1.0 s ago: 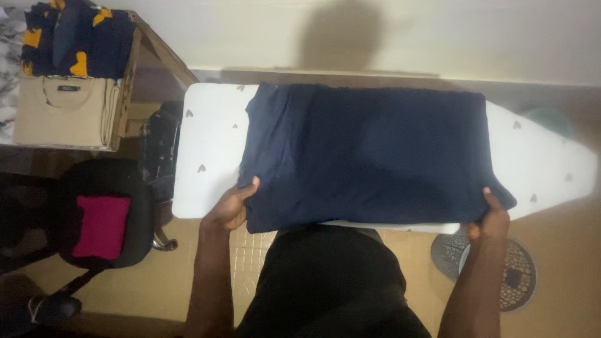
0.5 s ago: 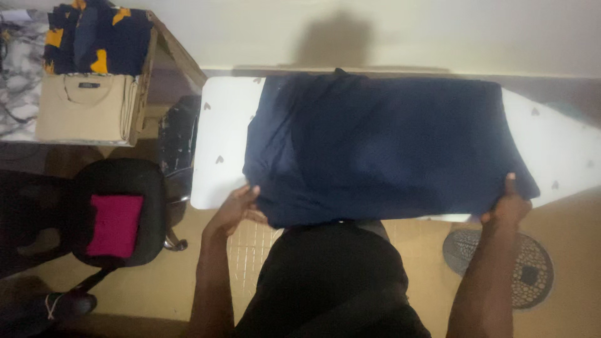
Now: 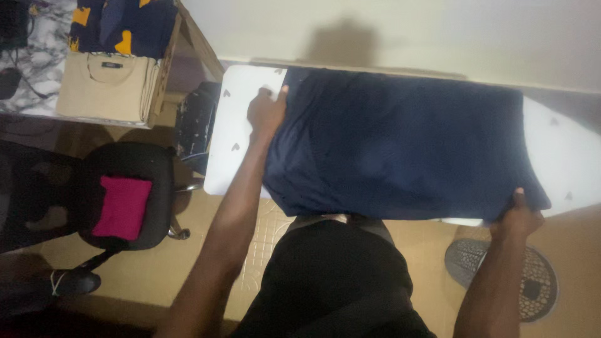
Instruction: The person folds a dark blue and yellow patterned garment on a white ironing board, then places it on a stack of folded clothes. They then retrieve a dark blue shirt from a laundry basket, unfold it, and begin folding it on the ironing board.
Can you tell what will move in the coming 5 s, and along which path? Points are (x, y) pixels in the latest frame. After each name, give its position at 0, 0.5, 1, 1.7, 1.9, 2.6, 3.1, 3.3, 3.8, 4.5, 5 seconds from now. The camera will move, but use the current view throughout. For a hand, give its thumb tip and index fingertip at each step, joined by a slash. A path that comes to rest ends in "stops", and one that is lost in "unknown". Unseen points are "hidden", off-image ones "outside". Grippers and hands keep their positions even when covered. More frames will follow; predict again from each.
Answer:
dark blue shirt: (399, 146) (377, 143) (363, 153) (346, 140) (353, 142) (367, 153) (367, 158) (369, 157) (356, 159) (356, 154) (365, 135)
left hand: (285, 90)/(268, 90) (249, 65)/(244, 73) (255, 136)/(234, 150) (248, 74)/(226, 82) (242, 71)/(225, 78) (254, 126)/(231, 136) (242, 154)/(228, 169) (238, 162)/(235, 169) (240, 189)/(229, 187) (241, 198)/(237, 189) (258, 184)/(251, 179)
right hand: (518, 191)/(523, 188) (499, 189)/(508, 189) (500, 184)/(503, 183) (457, 98)/(475, 96) (490, 92)/(493, 95) (488, 149)/(505, 135) (490, 188)/(511, 179) (506, 180)/(520, 171) (470, 218)/(480, 213) (469, 231)/(474, 225) (488, 206)/(495, 201)

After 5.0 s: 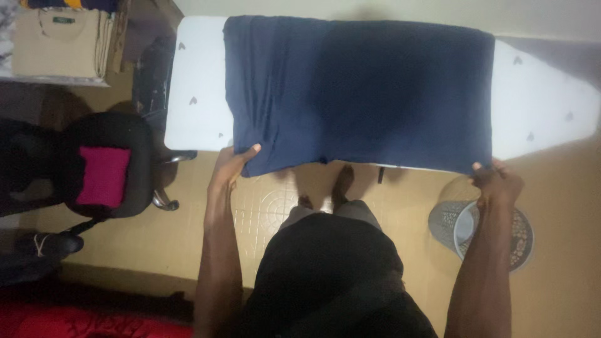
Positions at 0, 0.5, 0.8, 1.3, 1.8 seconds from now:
dark blue shirt: (362, 95) (365, 95) (364, 99) (359, 99) (360, 113)
left hand: (257, 146)/(249, 144) (268, 161)/(255, 156) (258, 157)/(260, 149) (241, 114)/(229, 101) (244, 144)/(229, 148)
right hand: (481, 162)/(487, 158) (483, 161)/(484, 169) (490, 162)/(495, 161) (503, 141)/(502, 126) (477, 170)/(485, 191)

